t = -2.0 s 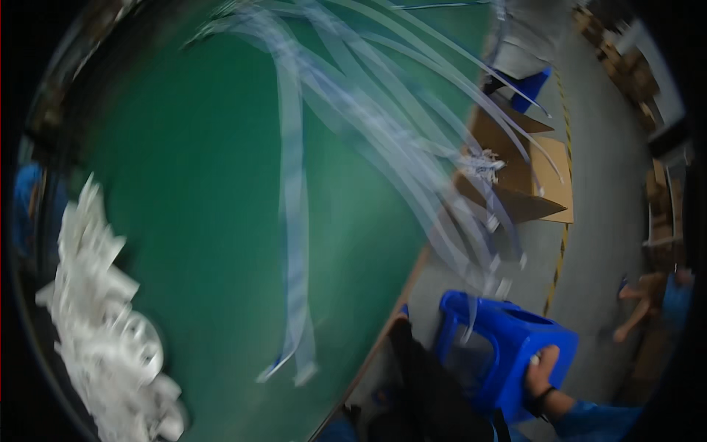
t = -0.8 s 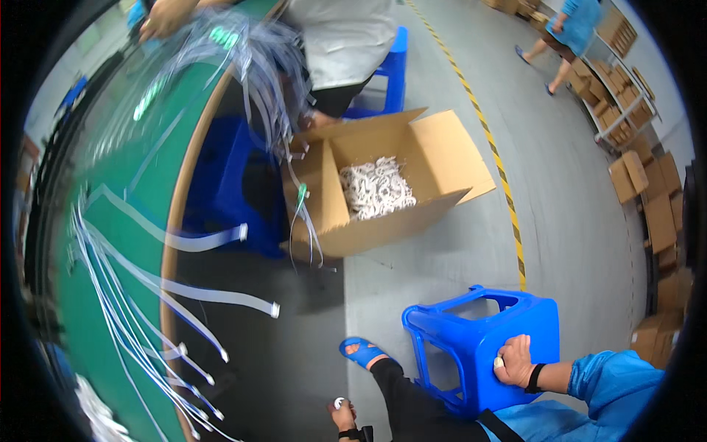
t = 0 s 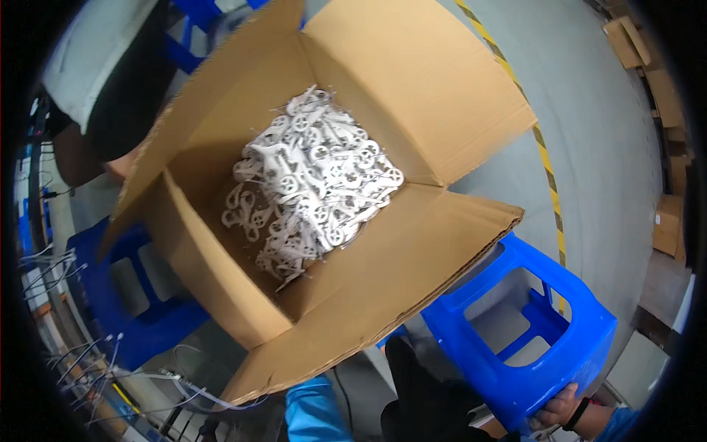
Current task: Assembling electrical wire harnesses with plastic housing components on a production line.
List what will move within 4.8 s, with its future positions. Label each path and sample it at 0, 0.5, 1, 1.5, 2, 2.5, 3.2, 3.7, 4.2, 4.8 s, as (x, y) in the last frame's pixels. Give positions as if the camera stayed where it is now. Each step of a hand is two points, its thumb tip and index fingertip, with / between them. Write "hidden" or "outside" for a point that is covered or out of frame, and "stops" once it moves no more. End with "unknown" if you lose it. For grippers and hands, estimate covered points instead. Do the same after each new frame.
blue plastic stool: (521, 331) (531, 351) (515, 352) hidden hidden hidden hidden hidden hidden hidden
small bunch of wires with green rings: (199, 392) (199, 392) hidden hidden hidden (228, 306) hidden hidden hidden hidden
white plastic housing: (344, 375) (386, 403) hidden hidden hidden hidden hidden hidden hidden hidden
left hand: (328, 316)/(322, 316) (375, 399)/(365, 384) outside outside outside outside outside outside outside unknown
right hand: (535, 416)/(537, 412) (533, 391)/(541, 385) (485, 397)/(489, 389) (406, 399)/(416, 394) (332, 413)/(350, 398) (205, 315)/(197, 261) unknown

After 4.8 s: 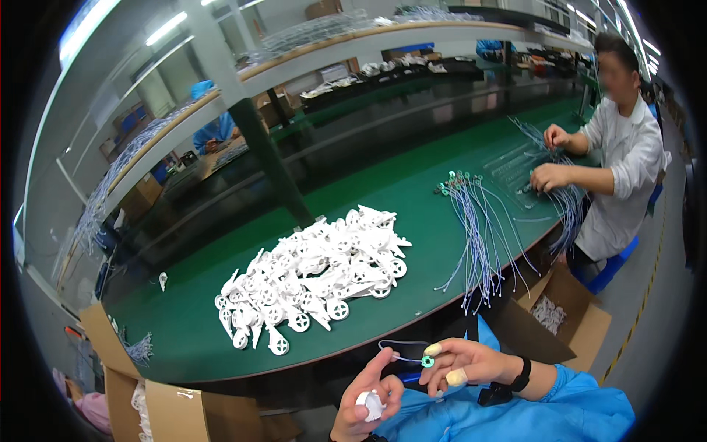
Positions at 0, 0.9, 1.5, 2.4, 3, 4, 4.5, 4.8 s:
white plastic housing: (370, 406) (359, 353) (389, 351) (403, 359) (413, 353) (404, 352) (398, 355) (400, 350)
blue-white wire with green ring coil: (407, 358) (361, 240) (491, 315) (476, 295) (488, 316) (430, 360) (422, 357) (411, 354)
left hand: (366, 410)/(382, 349) (342, 335)/(362, 340) (369, 341)/(392, 337) (397, 353)/(409, 345) (407, 347)/(419, 342) (412, 347)/(412, 342) (380, 349)/(403, 337) (389, 352)/(377, 336)
right hand: (448, 378)/(424, 351) (417, 213)/(400, 190) (553, 221)/(545, 221) (533, 224)/(524, 220) (548, 237)/(538, 232) (434, 365)/(429, 367) (429, 362)/(432, 373) (412, 357)/(414, 367)

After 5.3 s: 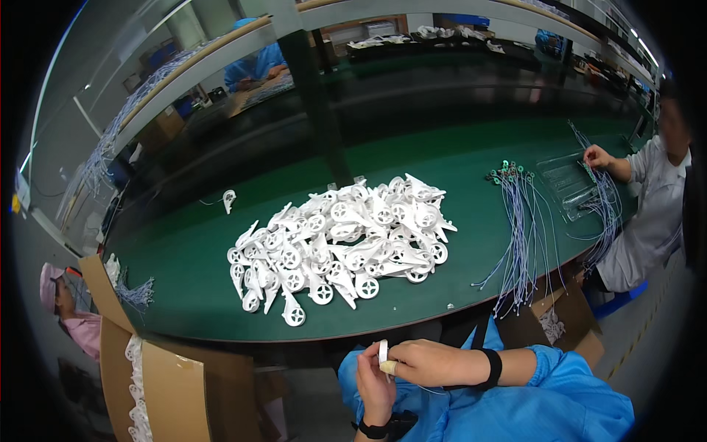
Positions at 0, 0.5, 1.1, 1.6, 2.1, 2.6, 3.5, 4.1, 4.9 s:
white plastic housing: (383, 355) (366, 367) (402, 355) (421, 334) (421, 323) (413, 323) (418, 324) (417, 326) (411, 323)
blue-white wire with green ring coil: (425, 388) (392, 331) (415, 352) (426, 327) (425, 320) (423, 320) (420, 319) hidden hidden
left hand: (361, 354)/(379, 343) (348, 359)/(367, 351) (385, 355)/(400, 335) (401, 333)/(419, 313) (407, 327)/(420, 307) (404, 324)/(418, 312) (396, 318)/(432, 309) (400, 321)/(431, 312) (394, 316)/(425, 323)
right hand: (384, 367)/(392, 367) (402, 337)/(391, 309) (417, 364)/(420, 350) (437, 338)/(436, 323) (437, 331)/(432, 314) (429, 335)/(421, 320) (434, 335)/(428, 312) (435, 340)/(422, 318) (426, 335)/(416, 315)

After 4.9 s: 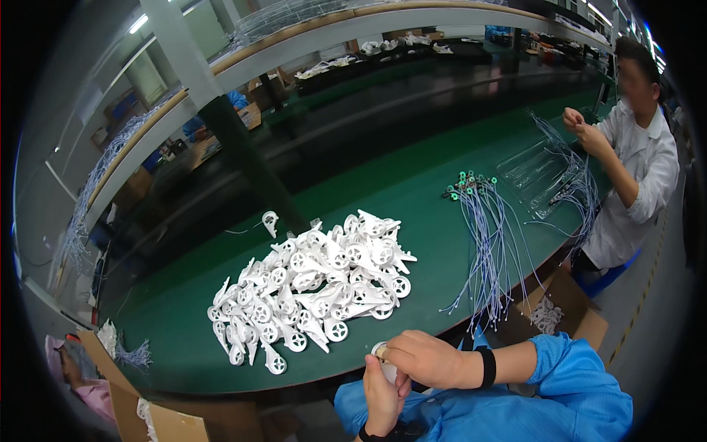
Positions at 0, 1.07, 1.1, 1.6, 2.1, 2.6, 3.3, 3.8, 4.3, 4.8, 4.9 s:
white plastic housing: (383, 359) (383, 357) (381, 358) (380, 365) (385, 360) (386, 354) (435, 321) (420, 316) (373, 157) (412, 114) (412, 114)
blue-white wire with green ring coil: hidden hidden hidden (379, 363) (382, 355) (384, 348) (400, 326) (414, 306) (375, 244) (377, 142) (377, 142)
left hand: (365, 355)/(398, 356) (365, 354)/(396, 354) (363, 354)/(395, 354) (358, 360)/(397, 360) (372, 362)/(397, 351) (365, 348)/(401, 353) (432, 327)/(437, 325) (394, 311)/(417, 311) (316, 339)/(336, 329) (354, 312)/(360, 312) (372, 287)/(372, 282)
right hand: (399, 370)/(384, 353) (397, 369)/(384, 354) (397, 369)/(382, 354) (399, 373)/(379, 356) (400, 377)/(390, 364) (411, 349)/(395, 336) (446, 336)/(441, 325) (438, 346)/(424, 311) (374, 164)/(367, 174) (442, 188)/(440, 186) (445, 218)/(436, 210)

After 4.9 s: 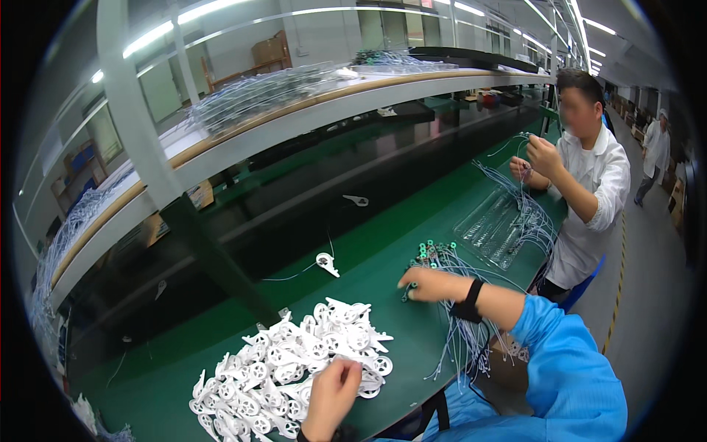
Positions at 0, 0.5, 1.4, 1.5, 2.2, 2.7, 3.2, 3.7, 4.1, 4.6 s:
white plastic housing: hidden hidden (398, 414) (406, 417) (457, 386) (450, 385) (404, 419) outside (379, 440) (371, 436)
blue-white wire with green ring coil: hidden (419, 267) (550, 268) (535, 272) (560, 273) (598, 309) outside (445, 406) outside (421, 439)
left hand: (357, 370)/(356, 365) (362, 347)/(359, 327) (374, 397)/(394, 403) (389, 398)/(404, 402) (467, 379)/(465, 374) (458, 387)/(456, 376) (413, 426)/(411, 413) outside/(342, 431) outside/(377, 432) (389, 439)/(373, 427)
right hand: (413, 289)/(402, 283) (425, 257)/(417, 253) (570, 281)/(569, 267) (560, 290)/(559, 277) (588, 318)/(583, 310) (613, 369)/(606, 360) (552, 413)/(535, 426) (549, 368)/(537, 375) (445, 435)/(424, 415) outside

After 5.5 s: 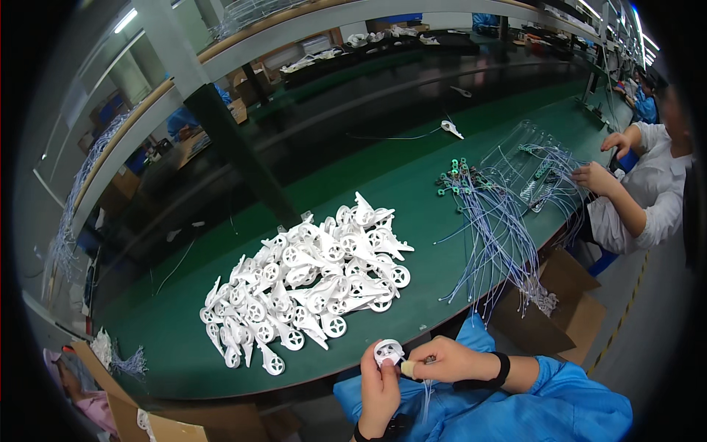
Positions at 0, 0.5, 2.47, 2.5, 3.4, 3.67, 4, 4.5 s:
white plastic housing: (388, 354) (389, 352) (404, 345) (404, 344) (401, 340) (393, 341) (394, 338) (388, 346)
blue-white wire with green ring coil: (426, 381) (429, 380) (409, 346) (409, 345) (406, 341) (402, 341) (397, 341) (390, 342)
left hand: (387, 359)/(378, 342) (390, 359)/(381, 343) (404, 355)/(404, 336) (403, 354)/(404, 334) (406, 355)/(399, 334) (399, 354)/(396, 338) (400, 351)/(397, 332) (373, 351)/(395, 342)
right hand: (410, 369)/(413, 374) (407, 366)/(413, 377) (420, 355)/(412, 337) (419, 354)/(411, 336) (414, 349)/(414, 337) (410, 348)/(404, 340) (407, 347)/(402, 339) (412, 359)/(398, 335)

